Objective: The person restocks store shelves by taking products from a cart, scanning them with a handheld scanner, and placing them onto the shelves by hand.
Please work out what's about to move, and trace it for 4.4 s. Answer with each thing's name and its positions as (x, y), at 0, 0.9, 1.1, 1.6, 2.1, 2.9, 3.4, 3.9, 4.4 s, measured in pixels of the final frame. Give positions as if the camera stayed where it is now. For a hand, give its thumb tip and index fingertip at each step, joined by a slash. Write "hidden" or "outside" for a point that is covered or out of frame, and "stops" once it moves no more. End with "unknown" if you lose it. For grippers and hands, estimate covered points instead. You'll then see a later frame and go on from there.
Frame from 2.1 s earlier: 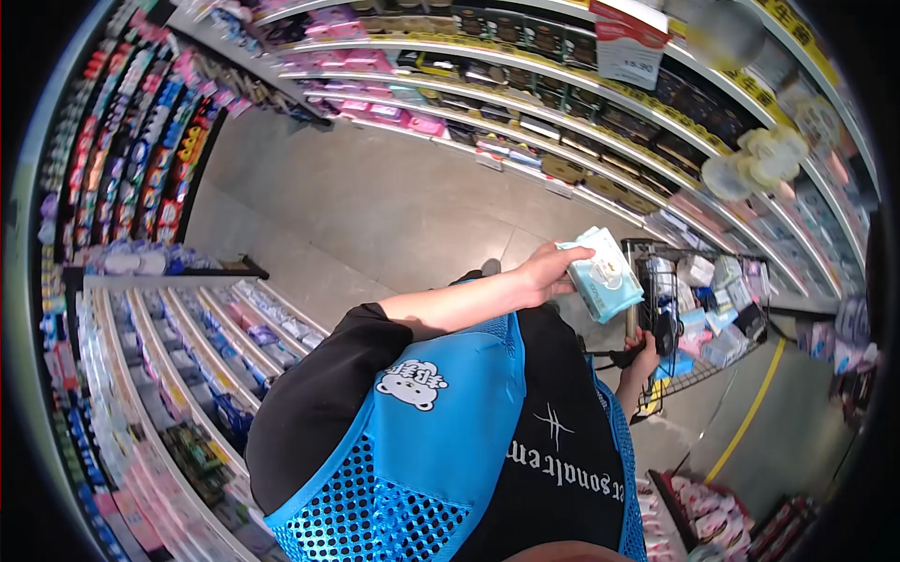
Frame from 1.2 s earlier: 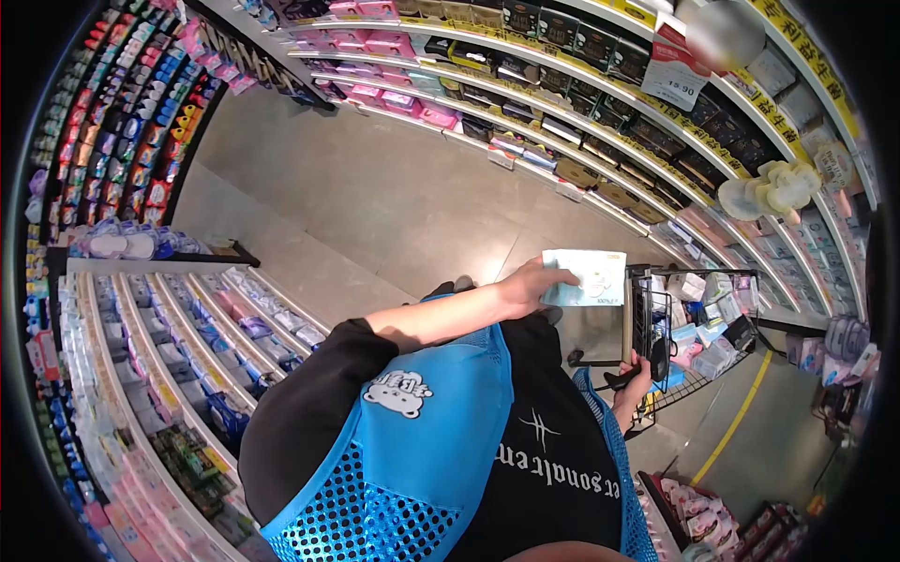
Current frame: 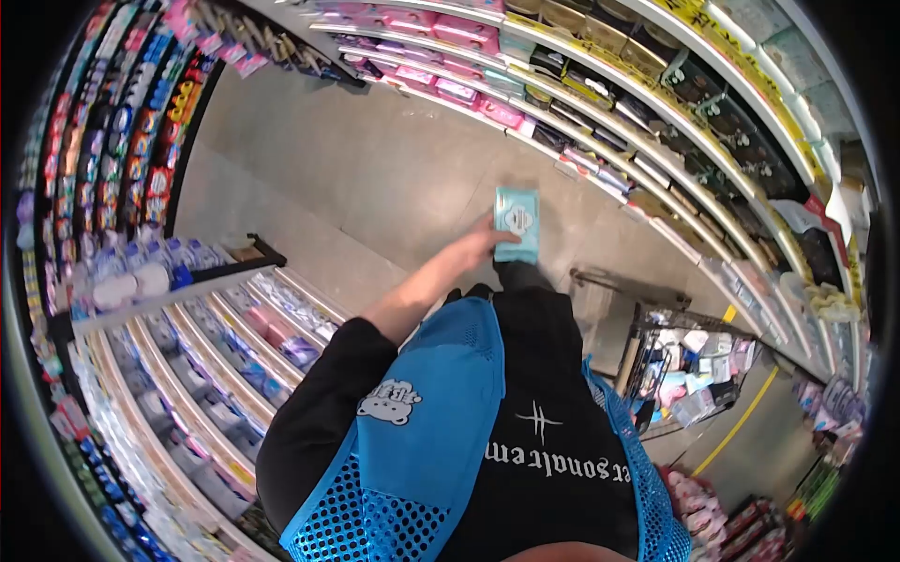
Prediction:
teal wipes pack: (516, 225) (495, 53) (498, 44) (521, 46) (529, 50) (509, 42) (521, 46) stops
black handheld barcode scanner: hidden (612, 352) (607, 335) (592, 300) (589, 295) (593, 295) (585, 296) (537, 347) (518, 354)
wire shopping cart full of products: (686, 368) (662, 309) (655, 290) (633, 259) (637, 249) (643, 251) (636, 274) (640, 304) (651, 364)
left hand: (518, 237)/(518, 218) (474, 61)/(484, 46) (478, 49)/(486, 38) (507, 38)/(512, 35) (517, 45)/(529, 43) (552, 64)/(532, 66) (503, 136)/(496, 139) (595, 159)/(594, 162) (647, 303)/(650, 288)
right hand: (630, 414)/(623, 411) (606, 343)/(600, 338) (601, 326)/(595, 319) (582, 292)/(576, 288) (576, 286)/(572, 282) (579, 283)/(577, 281) (568, 282)/(564, 276) (511, 330)/(523, 325) (501, 344)/(502, 345)

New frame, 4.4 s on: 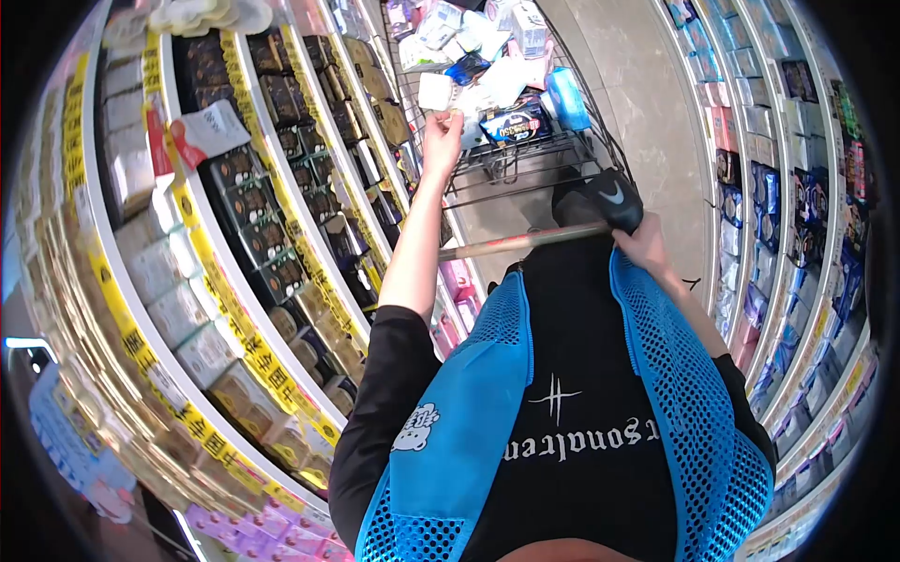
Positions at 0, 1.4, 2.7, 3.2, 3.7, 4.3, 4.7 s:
light blue and yellow sanitary pad pack: (472, 105) (470, 117) (530, 248) (494, 281) (455, 306) (455, 290) (477, 251)
black handheld barcode scanner: (616, 201) (624, 147) (620, 175) (595, 192) (489, 342) (501, 340) (560, 220)
wire shopping cart full of products: (492, 91) (491, 78) (468, 133) (476, 158) (476, 222) (476, 222) (499, 123)
left hand: (459, 114)/(447, 116) (439, 130)/(418, 115) (484, 397)/(505, 353) (463, 410)/(466, 382) (455, 443)/(439, 408) (459, 427)/(439, 392) (494, 329)/(484, 303)
right hand: (618, 230)/(619, 224) (629, 175)/(621, 176) (621, 201)/(617, 197) (602, 215)/(600, 206) (518, 360)/(514, 351) (524, 356)/(523, 350) (580, 240)/(583, 216)

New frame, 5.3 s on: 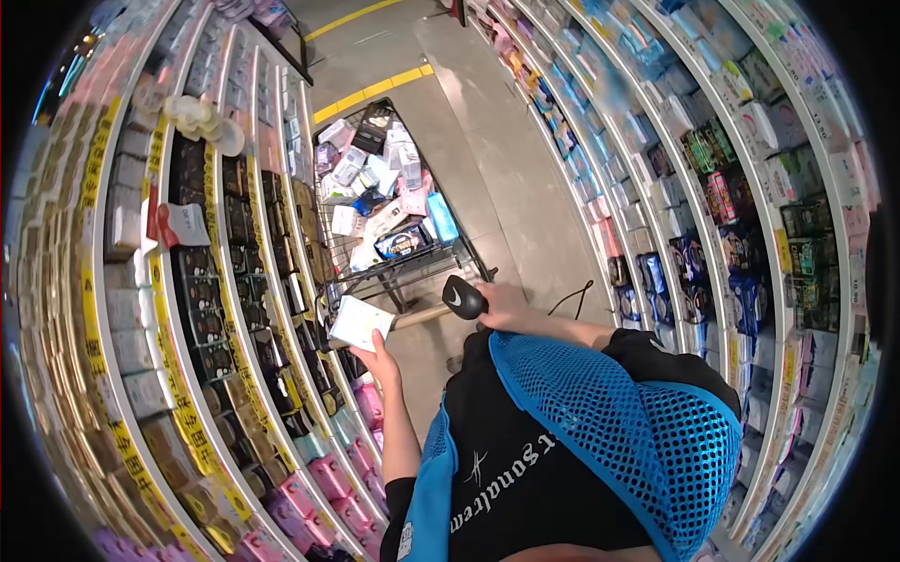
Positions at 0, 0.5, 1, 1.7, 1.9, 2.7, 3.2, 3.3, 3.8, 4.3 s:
light blue and yellow sanitary pad pack: (361, 325) (361, 277) (371, 239) (381, 160) (393, 143) (421, 83) (460, 69) (467, 66) (480, 57) (502, 31)
black handheld barcode scanner: (464, 296) (482, 240) (463, 213) (473, 144) (470, 124) (505, 77) (542, 65) (546, 63) (556, 70) (565, 61)
wire shopping cart full of products: (382, 200) (398, 163) (392, 141) (380, 98) (383, 86) (444, 37) (480, 30) (485, 30) (491, 28) (495, 15)
left hand: (372, 331)/(358, 333) (377, 282)/(356, 288) (385, 245)/(361, 260) (397, 169)/(372, 181) (401, 148)/(376, 158) (430, 87)/(406, 92) (475, 76)/(443, 73) (481, 73)/(450, 69) (488, 59)/(467, 60) (502, 32)/(492, 33)
right hand: (481, 315)/(477, 293) (498, 259)/(496, 238) (478, 235)/(484, 222) (477, 160)/(486, 156) (474, 142)/(480, 134) (512, 90)/(514, 84) (547, 77)/(548, 69) (552, 75)/(552, 66) (554, 78)/(558, 72) (560, 67)/(565, 66)

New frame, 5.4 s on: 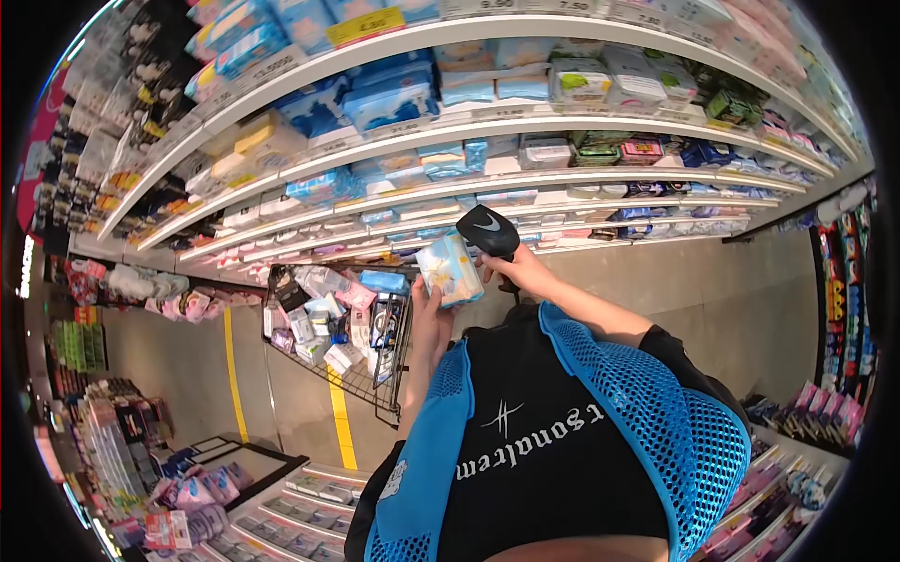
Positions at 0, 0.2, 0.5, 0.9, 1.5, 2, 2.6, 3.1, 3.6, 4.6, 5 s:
light blue and yellow sanitary pad pack: (450, 271) (481, 263) (496, 262) (496, 254) (466, 231) (486, 238) (498, 251) (490, 240) (490, 251) (499, 260) (502, 249)
black handheld barcode scanner: (488, 232) (511, 227) (520, 232) (528, 228) (555, 217) (541, 217) (540, 223) (550, 220) (545, 224) (551, 233) (555, 236)
left hand: (436, 286)/(429, 271) (463, 278)/(465, 264) (498, 270)/(489, 253) (514, 269)/(482, 245) (459, 240)/(457, 226) (457, 250)/(492, 229) (498, 259)/(493, 239) (487, 262)/(453, 229) (483, 264)/(463, 247) (481, 259)/(494, 247) (476, 249)/(499, 238)
right hand: (482, 261)/(481, 257) (501, 261)/(499, 248) (514, 268)/(512, 244) (525, 263)/(527, 238) (537, 249)/(539, 241) (521, 251)/(524, 232) (518, 257)/(519, 239) (529, 249)/(526, 236) (523, 256)/(523, 244) (531, 259)/(532, 245) (534, 264)/(531, 243)

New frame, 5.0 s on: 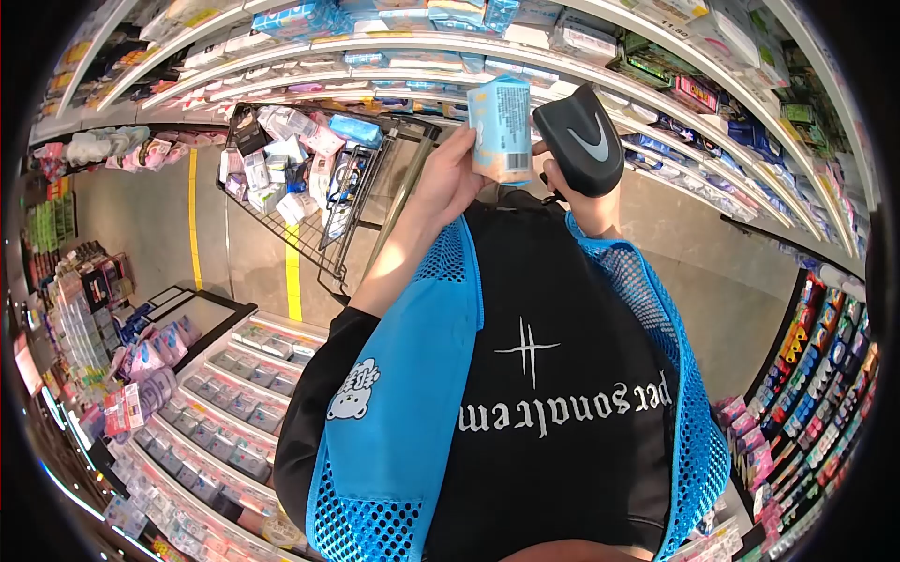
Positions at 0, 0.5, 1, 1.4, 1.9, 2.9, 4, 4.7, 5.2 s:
light blue and yellow sanitary pad pack: (502, 131) (471, 107) (434, 93) (439, 94) (457, 99) outside outside outside outside
black handheld barcode scanner: (579, 140) (555, 144) (535, 164) (540, 166) (547, 166) (574, 161) (574, 166) stops
left hand: (467, 121)/(502, 116) (466, 105)/(476, 93) (425, 90)/(427, 80) (430, 93)/(430, 75) (448, 95)/(453, 83) (490, 6)/outside outside outside outside
right hand: (540, 165)/(544, 136) (533, 183)/(536, 147) (528, 201)/(530, 167) (531, 205)/(537, 162) (539, 199)/(541, 172) (553, 188)/(563, 171) (561, 204)/(566, 182) stops

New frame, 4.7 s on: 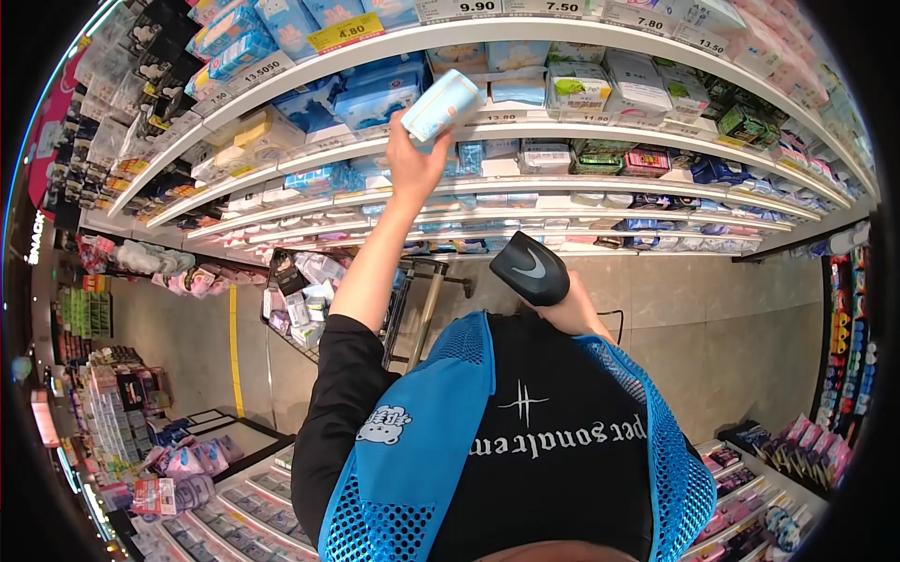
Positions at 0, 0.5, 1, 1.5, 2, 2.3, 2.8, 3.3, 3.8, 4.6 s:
light blue and yellow sanitary pad pack: (442, 107) (456, 105) (449, 60) (458, 58) (462, 55) (460, 57) (472, 50) (467, 53) hidden hidden
black handheld barcode scanner: (530, 268) (531, 270) (534, 272) (534, 271) (534, 269) (533, 269) (539, 268) (546, 267) (498, 250) (411, 294)
left hand: (450, 129)/(410, 108) (456, 117)/(432, 93) (442, 69)/(417, 51) (450, 57)/(433, 40) (448, 51)/(434, 40) (447, 57)/(431, 45) (507, 71)/(502, 48) (513, 85)/(496, 49) (405, 322)/(399, 326) (332, 347)/(324, 350)
right hand: (530, 302)/(530, 283) (530, 302)/(531, 284) (535, 308)/(533, 290) (534, 306)/(533, 287) (533, 304)/(532, 285) (527, 296)/(534, 283) (533, 298)/(539, 286) (543, 301)/(543, 284) (495, 275)/(498, 274) (417, 311)/(420, 309)

